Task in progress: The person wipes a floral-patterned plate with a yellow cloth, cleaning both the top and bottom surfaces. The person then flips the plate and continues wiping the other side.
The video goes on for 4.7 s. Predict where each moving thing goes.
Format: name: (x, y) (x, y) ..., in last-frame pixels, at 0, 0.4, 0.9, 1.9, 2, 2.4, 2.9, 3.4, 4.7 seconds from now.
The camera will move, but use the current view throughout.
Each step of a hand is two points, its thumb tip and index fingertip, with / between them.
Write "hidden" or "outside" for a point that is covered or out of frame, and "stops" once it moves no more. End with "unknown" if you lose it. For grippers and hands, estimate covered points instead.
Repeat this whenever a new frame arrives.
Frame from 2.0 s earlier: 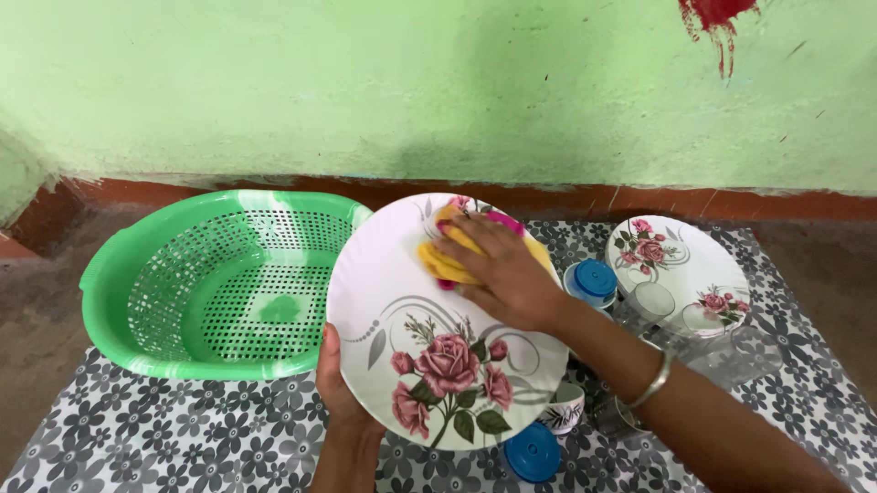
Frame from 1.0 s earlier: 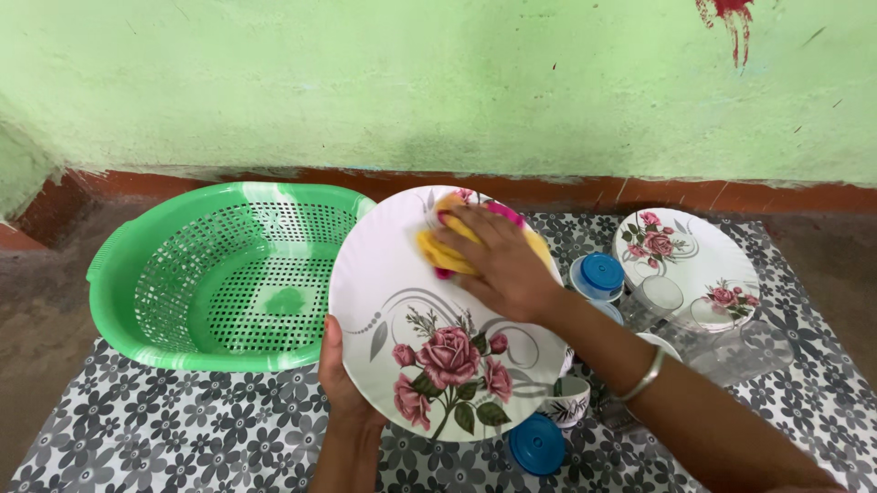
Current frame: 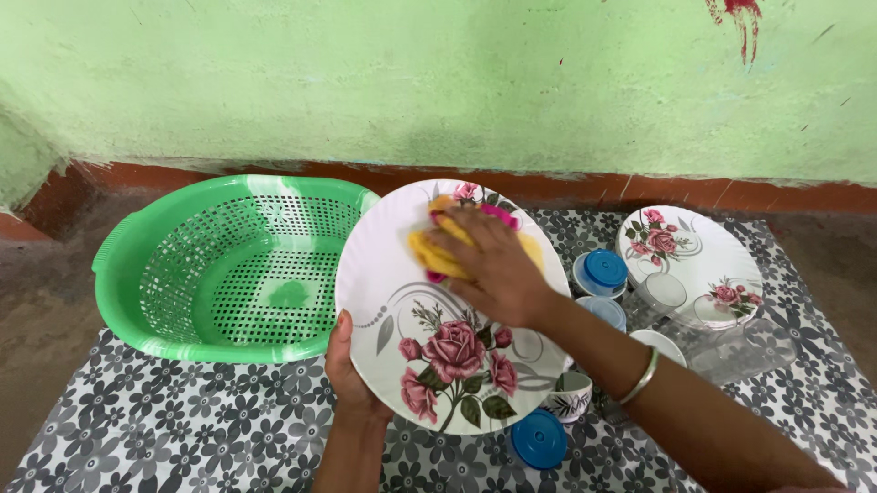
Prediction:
large white floral plate: (452, 307) (438, 302) (447, 306) (404, 279) (409, 279) (407, 283) (428, 296) (419, 293) (459, 314)
yellow and pink cloth: (466, 242) (446, 338) (473, 227) (451, 249) (431, 254) (431, 321) (450, 246) (476, 299) (427, 252)
left hand: (343, 314)/(383, 283) (324, 312)/(369, 278) (331, 312)/(372, 280) (316, 312)/(348, 271) (319, 309)/(354, 273) (315, 313)/(350, 278) (320, 315)/(356, 280) (316, 317)/(352, 279) (344, 315)/(386, 284)
right hand: (449, 284)/(429, 230) (438, 394)/(398, 347) (454, 272)/(436, 219) (432, 291)/(412, 240) (416, 296)/(392, 246) (425, 375)/(388, 328) (439, 294)/(409, 245) (469, 344)/(435, 297) (412, 306)/(385, 248)

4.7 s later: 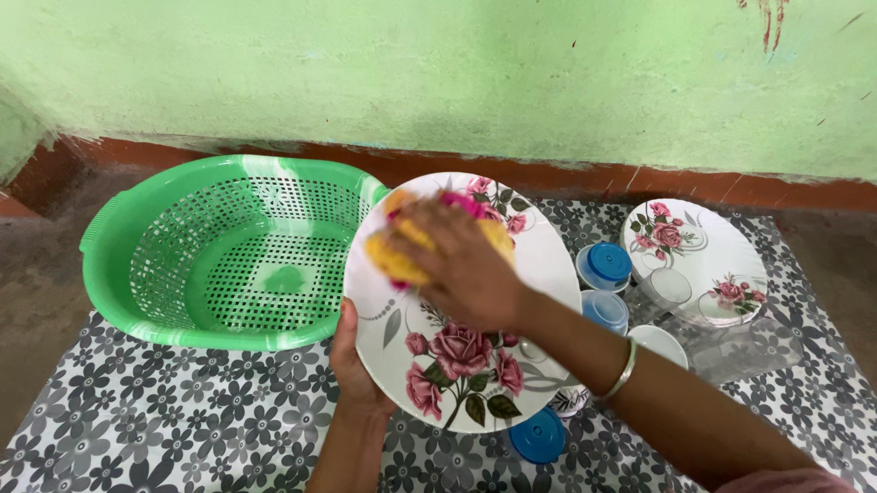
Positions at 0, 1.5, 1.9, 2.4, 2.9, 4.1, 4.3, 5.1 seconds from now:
large white floral plate: (462, 303) (446, 288) (453, 292) (435, 287) (446, 296) (455, 303) (438, 290) (444, 290)
yellow and pink cloth: (430, 238) (481, 315) (463, 218) (457, 332) (462, 231) (416, 283) (442, 330) (420, 295)
left hand: (344, 302)/(388, 271) (325, 299)/(371, 262) (333, 298)/(377, 264) (319, 300)/(365, 263) (329, 302)/(371, 267) (338, 305)/(375, 274) (318, 303)/(362, 266) (326, 302)/(366, 265)
right hand: (414, 294)/(387, 233) (471, 364)/(436, 321) (444, 263)/(423, 210) (456, 391)/(414, 344) (442, 277)/(419, 227) (403, 337)/(372, 284) (435, 387)/(393, 342) (409, 347)/(371, 300)

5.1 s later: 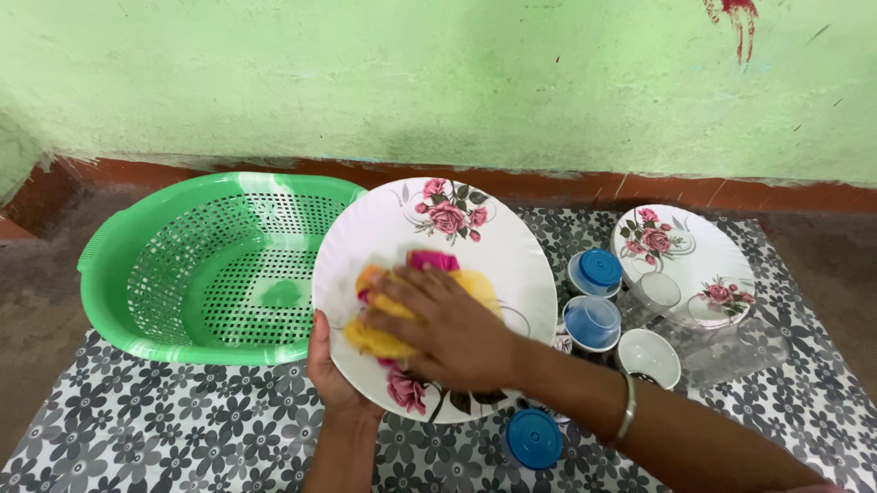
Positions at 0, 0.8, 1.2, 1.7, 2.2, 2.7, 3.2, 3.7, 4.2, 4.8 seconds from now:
yellow and pink cloth: (411, 305) (422, 244) (431, 341) (465, 227) (428, 339) (475, 238) (433, 334) (463, 252) (467, 330) (414, 284)
right hand: (401, 357)/(363, 312) (405, 294)/(379, 242) (428, 401)/(382, 356) (450, 272)/(426, 224) (425, 399)/(376, 355) (460, 281)/(433, 233) (432, 393)/(387, 348) (446, 298)/(419, 247) (458, 383)/(420, 338) (403, 335)/(370, 286)

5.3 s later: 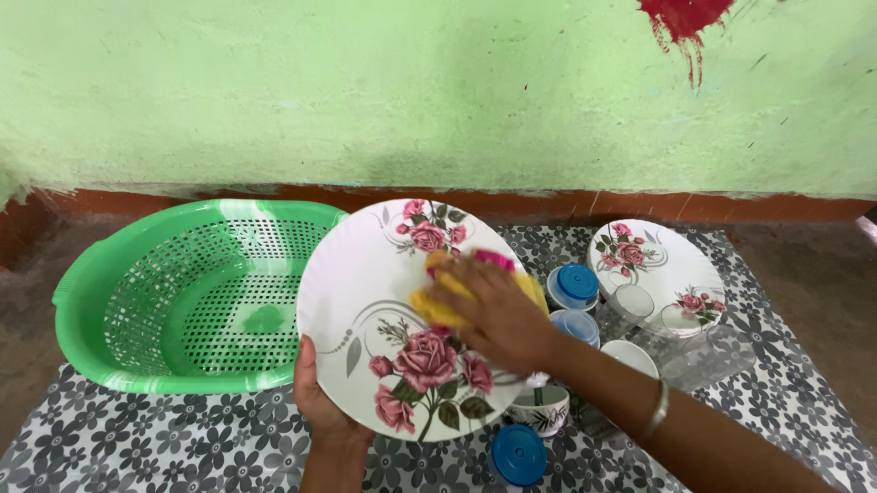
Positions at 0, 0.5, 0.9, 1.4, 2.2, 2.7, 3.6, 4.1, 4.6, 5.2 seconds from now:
large white floral plate: (418, 320) (431, 332) (406, 314) (439, 329) (387, 306) (420, 323) (375, 301) (418, 327) (411, 317) (423, 326)
yellow and pink cloth: (469, 290) (392, 307) (450, 331) (411, 274) (467, 281) (392, 266) (461, 313) (412, 301) (463, 349) (427, 313)
left hand: (304, 338)/(343, 300) (313, 339)/(356, 307) (292, 335)/(332, 293) (328, 336)/(368, 307) (281, 335)/(316, 293) (306, 334)/(344, 300) (259, 330)/(296, 283) (307, 336)/(343, 301) (301, 333)/(337, 296) (311, 335)/(348, 301)
right hand: (454, 332)/(426, 287) (380, 354)/(339, 326) (444, 376)/(401, 352) (381, 324)/(364, 272) (444, 321)/(419, 283) (373, 316)/(337, 270) (454, 360)/(411, 331) (402, 351)/(358, 321) (458, 403)/(414, 376) (414, 364)/(374, 329)

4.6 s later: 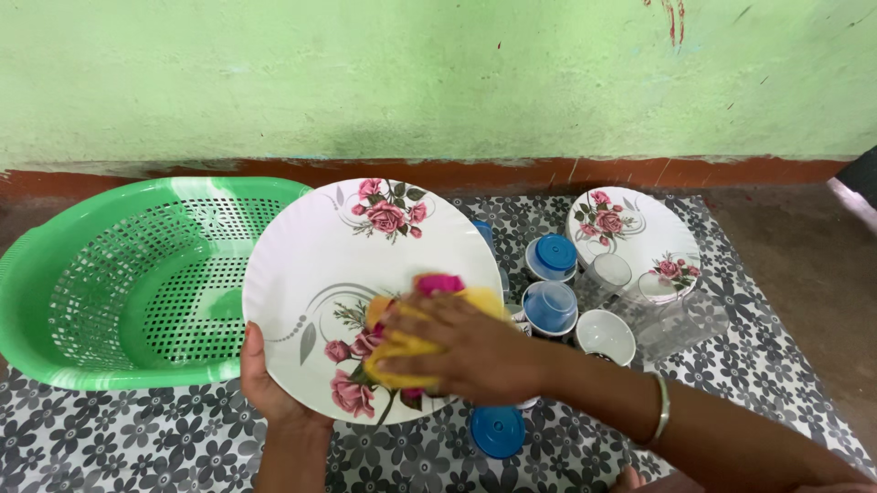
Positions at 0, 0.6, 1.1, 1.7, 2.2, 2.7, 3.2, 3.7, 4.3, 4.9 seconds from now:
large white floral plate: (373, 301) (386, 309) (374, 303) (383, 307) (382, 307) (384, 305) (380, 304) (395, 309) (402, 313) (381, 300)
yellow and pink cloth: (428, 333) (388, 297) (455, 259) (364, 346) (436, 250) (360, 318) (431, 257) (357, 325) (412, 230) (388, 341)
left hand: (251, 326)/(291, 283) (263, 327)/(304, 287) (246, 325)/(290, 281) (250, 327)/(297, 287) (249, 328)/(293, 283) (254, 326)/(302, 285) (249, 327)/(295, 284) (263, 327)/(312, 288) (272, 327)/(318, 288) (256, 323)/(304, 282)
right hand: (424, 389)/(376, 364) (377, 351)/(330, 318) (434, 303)/(398, 270) (358, 410)/(303, 380) (419, 294)/(384, 258) (355, 379)/(300, 351) (415, 306)/(377, 266) (355, 389)/(297, 358) (394, 282)/(358, 242) (392, 402)/(332, 379)

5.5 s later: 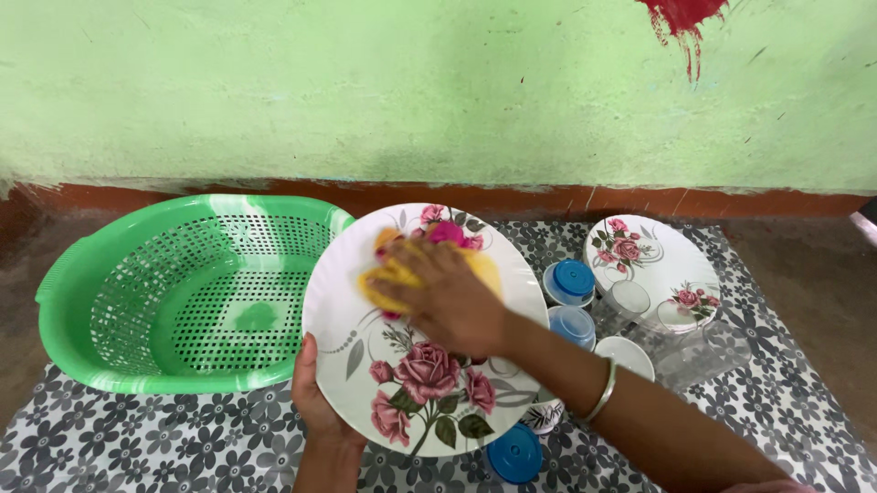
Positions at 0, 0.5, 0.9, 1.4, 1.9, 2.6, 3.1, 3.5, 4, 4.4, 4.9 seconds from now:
large white floral plate: (425, 330) (412, 326) (424, 347) (423, 322) (408, 284) (392, 283) (403, 282) (393, 285) stops
yellow and pink cloth: (422, 271) (446, 380) (493, 391) (540, 268) (459, 277) (432, 255) (369, 326) (430, 258) (399, 330) (397, 265) (406, 341)
left hand: (307, 336)/(347, 304) (294, 330)/(337, 300) (295, 331)/(344, 306) (339, 354)/(351, 317) (307, 318)/(340, 304) (295, 328)/(324, 301) (305, 333)/(334, 310) (297, 330)/(328, 307) stops
right hand: (406, 321)/(370, 280) (446, 455)/(395, 414) (513, 423)/(449, 414) (516, 309)/(489, 271) (440, 314)/(439, 266) (407, 287)/(406, 235) (353, 365)/(327, 322) (408, 274)/(403, 226) (380, 368)/(364, 321) (381, 297)/(362, 247) (383, 373)/(370, 327)

